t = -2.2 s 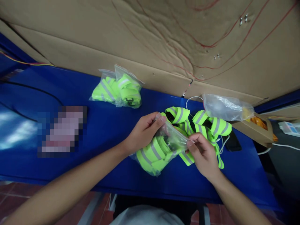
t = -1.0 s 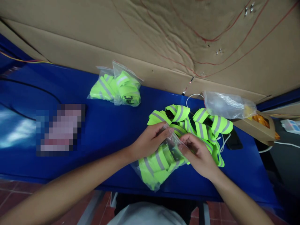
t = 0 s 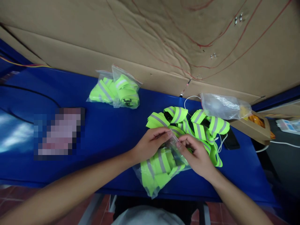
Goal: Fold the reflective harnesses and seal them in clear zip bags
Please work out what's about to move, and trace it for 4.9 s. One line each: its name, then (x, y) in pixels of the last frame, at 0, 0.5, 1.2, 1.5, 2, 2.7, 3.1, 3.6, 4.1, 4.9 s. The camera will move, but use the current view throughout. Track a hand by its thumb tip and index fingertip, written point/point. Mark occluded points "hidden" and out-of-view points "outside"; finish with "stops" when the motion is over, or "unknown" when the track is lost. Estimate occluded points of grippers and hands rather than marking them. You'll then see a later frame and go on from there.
clear zip bag with folded neon harness: (160, 166) (160, 170) (159, 172) (160, 168) (174, 147) (141, 95) (143, 98) stops
neon reflective harness with black buckle: (178, 125) (178, 125) (178, 125) (178, 125) (178, 125) (178, 125) (178, 130) (181, 143) (179, 155) (182, 153)
left hand: (173, 133)/(171, 142) (172, 136)/(172, 142) (176, 139)/(175, 143) (175, 135)/(175, 139) (173, 167)/(178, 131) (154, 111)/(134, 81) (165, 136)/(169, 117) (163, 129)/(168, 126) (167, 153)/(177, 120) (175, 163)/(179, 143)
right hand: (177, 144)/(177, 147) (177, 145)/(179, 148) (177, 145)/(178, 147) (180, 145)/(182, 148) (192, 136)/(191, 141) (181, 142)/(177, 143) (174, 146)/(174, 142) (180, 144)/(184, 128) (189, 145)/(193, 150) (199, 133)/(199, 127)

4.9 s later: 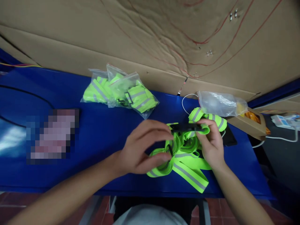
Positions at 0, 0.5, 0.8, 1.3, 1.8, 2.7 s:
neon reflective harness with black buckle: (180, 151) (175, 154) (175, 155) (175, 155) (174, 157) (176, 159)
left hand: (173, 162)/(176, 141) (175, 155)/(179, 134) (175, 150)/(178, 136) (169, 143)/(172, 135) (170, 145)/(173, 137) (173, 146)/(174, 135)
right hand: (197, 131)/(196, 125) (190, 141)/(187, 135) (188, 140)/(184, 137) (182, 141)/(178, 132) (181, 142)/(176, 132) (182, 138)/(172, 123)

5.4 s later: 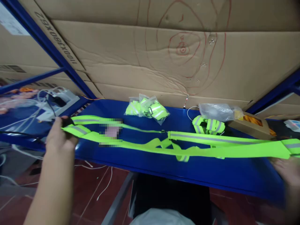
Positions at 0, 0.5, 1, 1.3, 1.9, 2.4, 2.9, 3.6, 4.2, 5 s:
neon reflective harness with black buckle: hidden (164, 152) (177, 149) (175, 147) (171, 148) (171, 148) (171, 148) (173, 147) (176, 144) (175, 145)

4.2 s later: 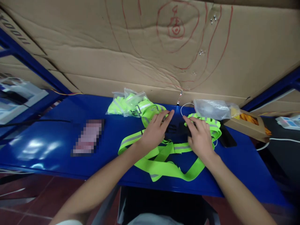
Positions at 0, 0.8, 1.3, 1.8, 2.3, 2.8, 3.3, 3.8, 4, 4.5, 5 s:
neon reflective harness with black buckle: (168, 150) (167, 150) (166, 150) (167, 150) (168, 151) (168, 153) (195, 176) (194, 215) (176, 164) (176, 149) (172, 148)
left hand: (161, 128)/(176, 112) (161, 135)/(176, 124) (160, 132)/(174, 124) (158, 132)/(174, 124) (161, 137)/(178, 127) (173, 141)/(182, 126) unknown
right hand: (192, 134)/(182, 117) (187, 140)/(177, 125) (187, 140)/(178, 124) (188, 140)/(179, 124) (186, 142)/(177, 128) (185, 143)/(177, 127) (202, 190)/(196, 137) unknown

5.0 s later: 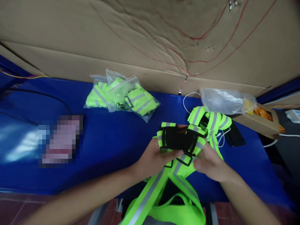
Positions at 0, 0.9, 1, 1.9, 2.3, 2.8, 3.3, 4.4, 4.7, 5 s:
neon reflective harness with black buckle: (177, 161) (182, 183) (179, 179) (175, 165) (173, 161) (175, 165) (169, 151) (169, 139) (177, 158) (179, 157)
left hand: (187, 151)/(189, 140) (183, 218)/(207, 204) (174, 191)/(210, 202) (177, 150)/(186, 154) (182, 148)/(187, 144) (172, 158)/(182, 150) (167, 128)/(176, 130) (170, 128)/(166, 116) (182, 148)/(177, 130) (182, 155)/(183, 133)

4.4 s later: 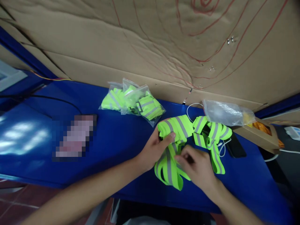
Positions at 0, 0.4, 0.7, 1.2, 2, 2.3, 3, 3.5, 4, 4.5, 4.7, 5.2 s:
neon reflective harness with black buckle: (173, 144) (181, 161) (183, 160) (193, 156) (181, 152) (185, 159) (188, 155) (186, 148) (186, 154) (184, 148) (185, 152) (186, 158)
left hand: (176, 133)/(172, 122) (186, 152)/(181, 136) (186, 158)/(186, 139) unknown
right hand: (178, 154)/(184, 157) (185, 147)/(181, 133) (186, 155)/(184, 141) (202, 148)/(196, 135) (191, 158)/(191, 136) (197, 164)/(178, 147) (194, 161)/(186, 150) (191, 144)/(184, 135) (183, 171)/(187, 137) (189, 166)/(193, 128) (183, 177)/(179, 138) (187, 178)/(181, 144)

